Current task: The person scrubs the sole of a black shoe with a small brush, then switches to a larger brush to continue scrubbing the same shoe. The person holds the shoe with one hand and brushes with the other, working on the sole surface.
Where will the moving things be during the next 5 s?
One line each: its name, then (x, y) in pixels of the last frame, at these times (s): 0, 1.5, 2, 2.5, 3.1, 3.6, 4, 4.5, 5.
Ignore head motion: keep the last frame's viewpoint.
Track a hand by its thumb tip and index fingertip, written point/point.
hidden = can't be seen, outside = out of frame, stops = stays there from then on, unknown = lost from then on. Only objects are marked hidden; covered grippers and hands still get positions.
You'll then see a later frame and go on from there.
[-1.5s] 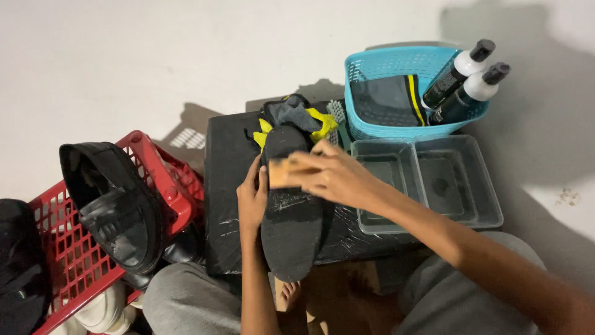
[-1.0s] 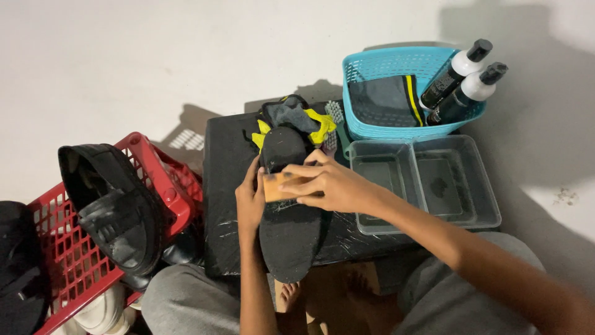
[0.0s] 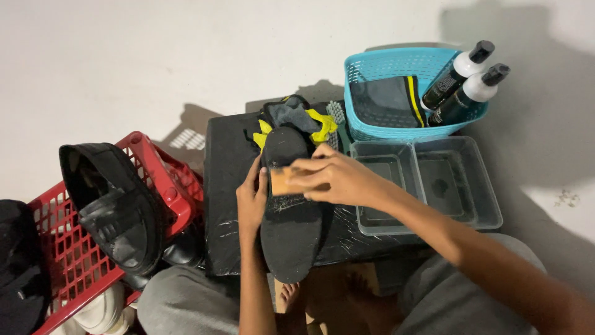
wooden block brush: (290, 181) (290, 179) (291, 182) (291, 177) (257, 144) (217, 128) (222, 147) (228, 144) (219, 154)
right hand: (306, 197)/(293, 185) (305, 193)/(294, 184) (311, 197)/(300, 186) (312, 189)/(297, 173) (279, 139)/(278, 105) (223, 118)/(222, 110) (231, 139)/(235, 140) (236, 132)/(242, 126) (257, 118)/(266, 130)

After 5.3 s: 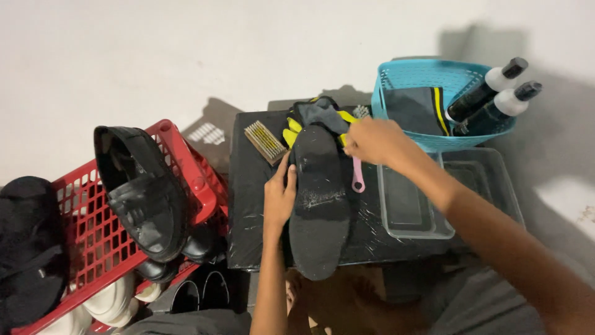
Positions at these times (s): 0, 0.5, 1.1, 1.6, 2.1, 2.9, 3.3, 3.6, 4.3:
green long-handled brush: (362, 113) (362, 113) (362, 113) (362, 113) (362, 113) (362, 113) (358, 103) (356, 95) (350, 77)
right hand: (352, 148)/(366, 157) (359, 153)/(361, 150) (362, 147)/(362, 148) (358, 142)/(359, 141) (358, 111)/(359, 106) (349, 117)/(349, 114) (341, 114)/(353, 90) (341, 114)/(350, 103) (345, 70)/(355, 49)

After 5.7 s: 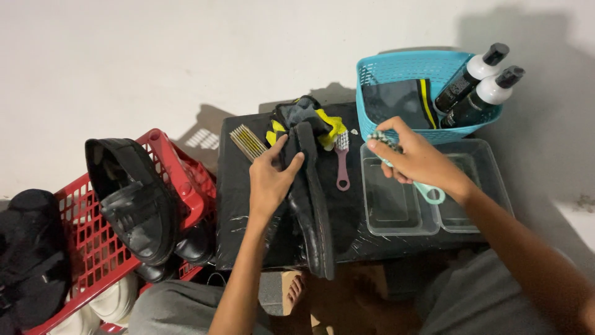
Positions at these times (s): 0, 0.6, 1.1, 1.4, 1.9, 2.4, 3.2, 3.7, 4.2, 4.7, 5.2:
black leather loafer: (309, 200) (311, 199) (314, 197) (315, 197) (317, 198) (317, 197) (321, 204) (317, 208) stops
green long-handled brush: (405, 166) (392, 162) (394, 169) (396, 175) (394, 174) (405, 159) (357, 149) (345, 168) (344, 157) (345, 145) (346, 173)
left hand: (299, 157)/(284, 139) (299, 180)/(289, 148) (308, 178)/(276, 144) (309, 175)/(283, 148) (304, 179)/(304, 164) (306, 174)/(311, 162) (310, 177)/(307, 157) (300, 173)/(303, 156) (300, 176)/(315, 172) (296, 177)/(311, 191) (296, 178)/(308, 196)
right hand: (374, 144)/(377, 136) (396, 174)/(379, 141) (410, 175)/(391, 165) (413, 182)/(395, 167) (405, 183)/(390, 169) (417, 168)/(401, 149) (368, 147)/(359, 134) (356, 168)/(346, 161) (351, 161)/(345, 155) (352, 150)/(344, 140) (359, 173)/(346, 167)

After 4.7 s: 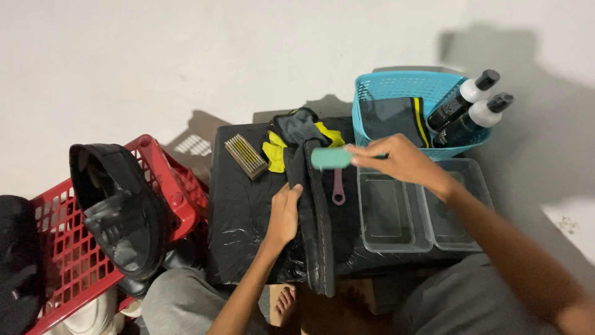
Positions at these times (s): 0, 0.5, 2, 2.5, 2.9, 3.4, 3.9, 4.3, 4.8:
green long-handled brush: (346, 157) (346, 185) (395, 183) (394, 152) (345, 155) (345, 166) (349, 181) (341, 168) (342, 172)
left hand: (293, 186)/(307, 200) (293, 187)/(304, 205) (298, 181)/(303, 204) (298, 181)/(303, 205) (298, 181)/(303, 205) (297, 180)/(302, 206) (298, 181)/(303, 206) (303, 178)/(301, 174) (308, 180)/(293, 167)
right hand: (353, 163)/(344, 153) (359, 186)/(346, 178) (406, 185)/(394, 175) (407, 163)/(393, 144) (357, 160)/(347, 147) (360, 168)/(354, 159) (367, 176)/(356, 170) (356, 172)/(345, 162) (362, 179)/(342, 161)

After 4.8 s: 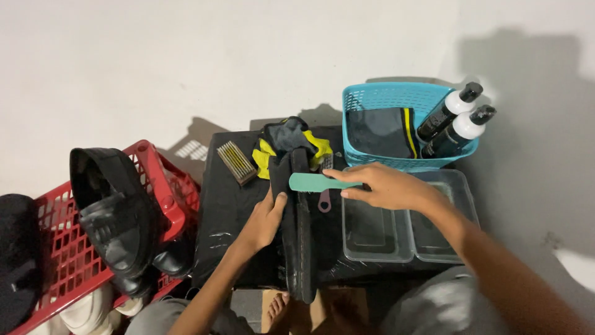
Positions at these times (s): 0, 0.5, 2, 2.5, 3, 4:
left hand: (287, 190)/(278, 176) (288, 187)/(277, 170) (300, 240)/(298, 186) stops
right hand: (343, 191)/(325, 171) (354, 191)/(331, 176) (337, 193)/(322, 183) (338, 181)/(327, 169) (338, 190)/(326, 179) (333, 194)/(322, 184)

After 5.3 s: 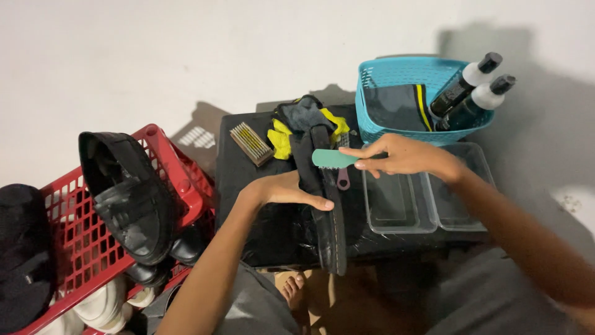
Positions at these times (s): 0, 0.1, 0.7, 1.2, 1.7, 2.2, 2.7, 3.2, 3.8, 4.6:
left hand: (343, 208)/(326, 168) (342, 207)/(325, 166) (341, 205)/(330, 164) (345, 203)/(326, 167) (346, 202)/(323, 166) (345, 204)/(325, 168) (346, 201)/(321, 169) (342, 201)/(316, 170) (310, 146)/(301, 159) (303, 156)/(296, 152)
right hand: (359, 164)/(344, 151) (356, 165)/(342, 152) (355, 170)/(342, 165) (364, 164)/(346, 148) (363, 154)/(354, 142) (366, 167)/(355, 156) (364, 160)/(351, 147) (364, 156)/(352, 145) (362, 150)/(351, 138) (373, 167)/(360, 155)

